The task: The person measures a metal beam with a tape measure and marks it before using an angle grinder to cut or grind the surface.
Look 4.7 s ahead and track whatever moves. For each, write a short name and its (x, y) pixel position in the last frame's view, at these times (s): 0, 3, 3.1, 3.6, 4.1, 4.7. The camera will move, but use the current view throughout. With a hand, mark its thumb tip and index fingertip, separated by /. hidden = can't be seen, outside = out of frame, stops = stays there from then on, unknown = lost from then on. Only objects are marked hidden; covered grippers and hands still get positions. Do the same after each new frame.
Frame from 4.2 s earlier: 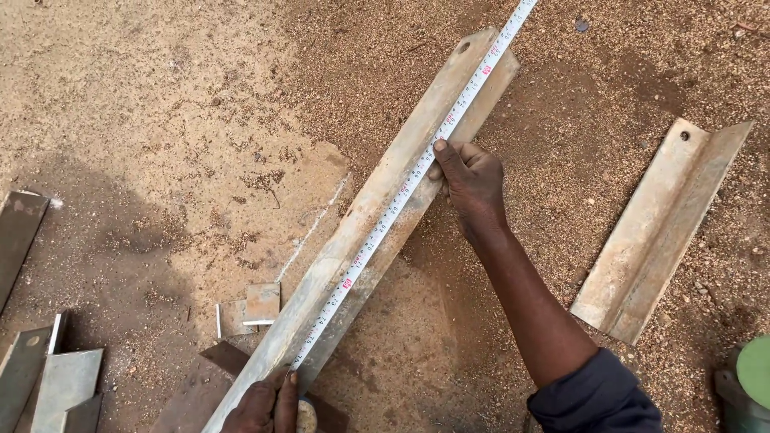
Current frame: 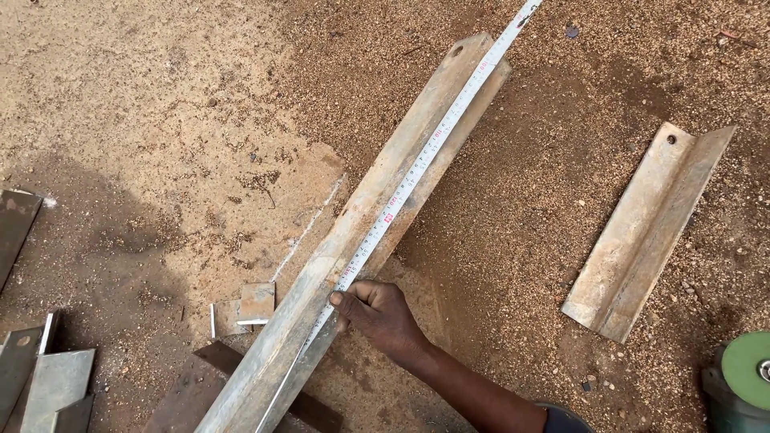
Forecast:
tape measure with cream case: (387, 219) (385, 210) (383, 213) (380, 225) (386, 236) (382, 267)
right hand: (335, 297)/(343, 320) (503, 41)/(491, 59) (501, 43)/(490, 63) (502, 46)/(490, 63) (524, 35)/(511, 59) (495, 214)/(503, 190)

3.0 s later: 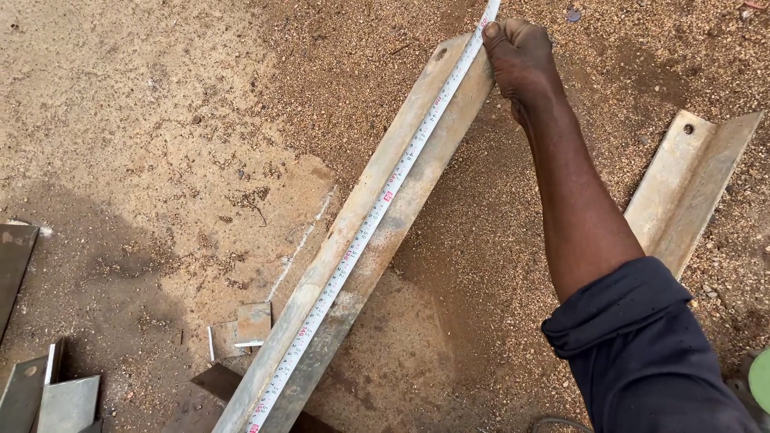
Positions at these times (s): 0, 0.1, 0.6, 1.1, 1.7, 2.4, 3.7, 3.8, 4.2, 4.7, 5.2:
tape measure with cream case: (375, 214) (374, 217) (371, 230) (378, 241) (376, 273) (358, 300) (356, 307) (356, 307) (356, 307) (376, 275) (387, 249)
right hand: (490, 26)/(479, 46) (488, 28)/(478, 50) (489, 31)/(478, 51) (512, 18)/(500, 46) (488, 219)/(496, 191) (414, 298)/(411, 277) (401, 277)/(401, 265) (403, 270)/(404, 259) (408, 249)/(409, 242) (437, 212)/(439, 206) (501, 120)/(499, 119)

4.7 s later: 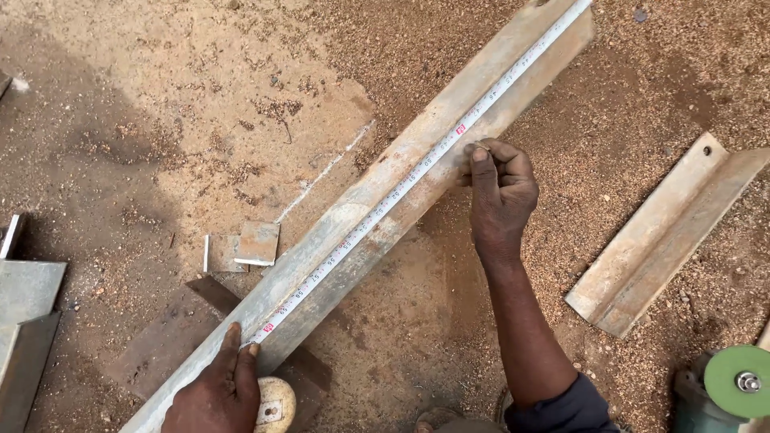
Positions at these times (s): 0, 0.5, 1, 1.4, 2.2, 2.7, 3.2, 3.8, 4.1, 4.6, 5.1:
left hand: (250, 349)/(234, 328) (242, 352)/(228, 333) (240, 350)/(225, 333) (241, 348)/(225, 330) (238, 348)/(225, 331) (243, 349)/(229, 331) (251, 348)/(235, 330) (261, 343)/(245, 322) (264, 342)/(248, 321) (267, 340)/(252, 319) (269, 338)/(253, 318)
right hand: (485, 145)/(485, 143) (555, 82)/(553, 80) (552, 82)/(549, 72) (549, 84)/(547, 90) (528, 116)/(527, 119) (501, 141)/(505, 142) (483, 166)/(485, 163) (467, 188)/(471, 186) (458, 198)/(463, 199) (443, 213)/(448, 215) (430, 232)/(433, 230)

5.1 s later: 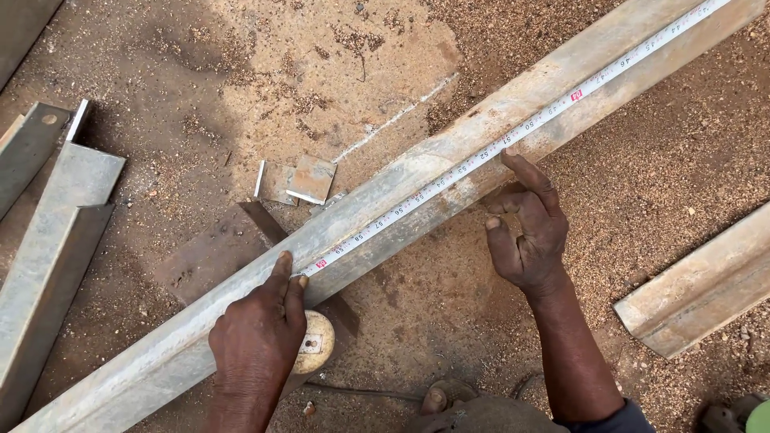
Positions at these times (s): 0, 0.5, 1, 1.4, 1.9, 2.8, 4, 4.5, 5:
tape measure with cream case: (438, 185) (433, 185) (413, 196) (397, 207) (382, 214) (357, 227) (385, 233) (511, 268) (522, 275)
left hand: (302, 283)/(288, 260) (304, 278)/(289, 253) (305, 275)/(290, 250) (304, 275)/(290, 248) (304, 272)/(290, 245) (306, 269)/(287, 243) (310, 291)/(303, 262) (387, 384)/(385, 379) (391, 392)/(394, 385)
right hand: (493, 210)/(495, 208) (467, 227)/(472, 226) (439, 248)/(443, 245) (419, 260)/(424, 256) (393, 273)/(401, 269) (373, 230)/(384, 233) (442, 257)/(445, 259) (364, 230)/(376, 231) (385, 214)/(393, 231)

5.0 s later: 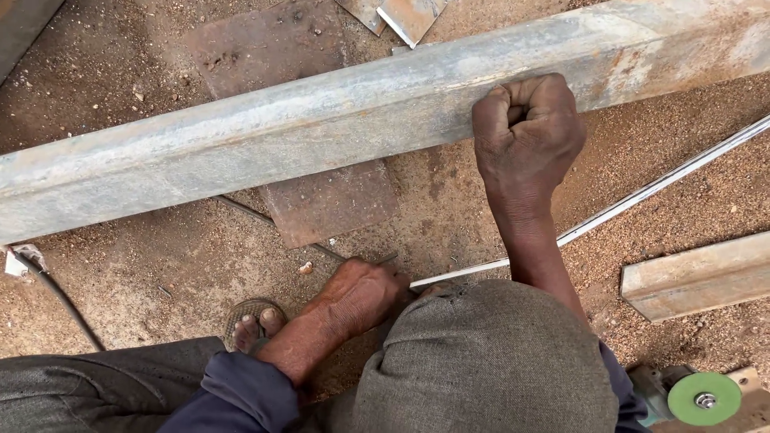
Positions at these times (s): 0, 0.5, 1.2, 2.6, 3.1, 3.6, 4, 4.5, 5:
tape measure with cream case: (582, 229) (384, 334) (328, 269) (294, 264) stops
teal angle grinder with green disc: (679, 402) (679, 402) (679, 402) (608, 374) outside (717, 398) (683, 226) (517, 165) (511, 164)
left hand: (393, 293)/(396, 287) (425, 292)/(397, 272) (379, 249)/(383, 214) (436, 294)/(441, 236) outside (543, 368)/(574, 301) (490, 315)/(497, 268) (269, 100)/(259, 16) (279, 111)/(263, 22)
right hand: (503, 102)/(505, 125) (558, 235)/(561, 239) (519, 253)/(531, 248) (578, 365)/(598, 352) outside outside (595, 261)/(620, 200) (496, 201)/(541, 149) (494, 200)/(538, 144)

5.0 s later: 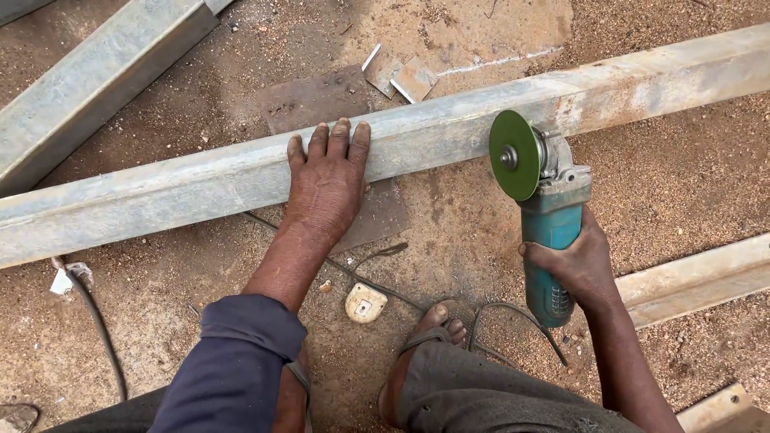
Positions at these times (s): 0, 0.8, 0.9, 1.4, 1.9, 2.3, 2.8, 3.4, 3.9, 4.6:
teal angle grinder with green disc: (550, 214) (550, 214) (550, 214) (551, 206) (551, 197) (553, 182) (552, 188) (544, 204) (541, 212) (544, 199)
left hand: (362, 183)/(361, 126) (361, 181)/(363, 125) (361, 181)/(363, 125) (362, 180)/(364, 123) (362, 178)/(365, 123) (365, 176)/(367, 116) (365, 171)/(367, 109) (365, 169)/(367, 107) (364, 165)/(367, 105) (359, 164)/(366, 106)
right hand: (526, 249)/(553, 209) (527, 248)/(558, 208) (526, 246)/(558, 207) (526, 241)/(558, 200) (524, 232)/(560, 187) (524, 217)/(558, 175) (523, 221)/(554, 177) (517, 234)/(549, 192) (517, 244)/(550, 205) (518, 230)/(550, 192)

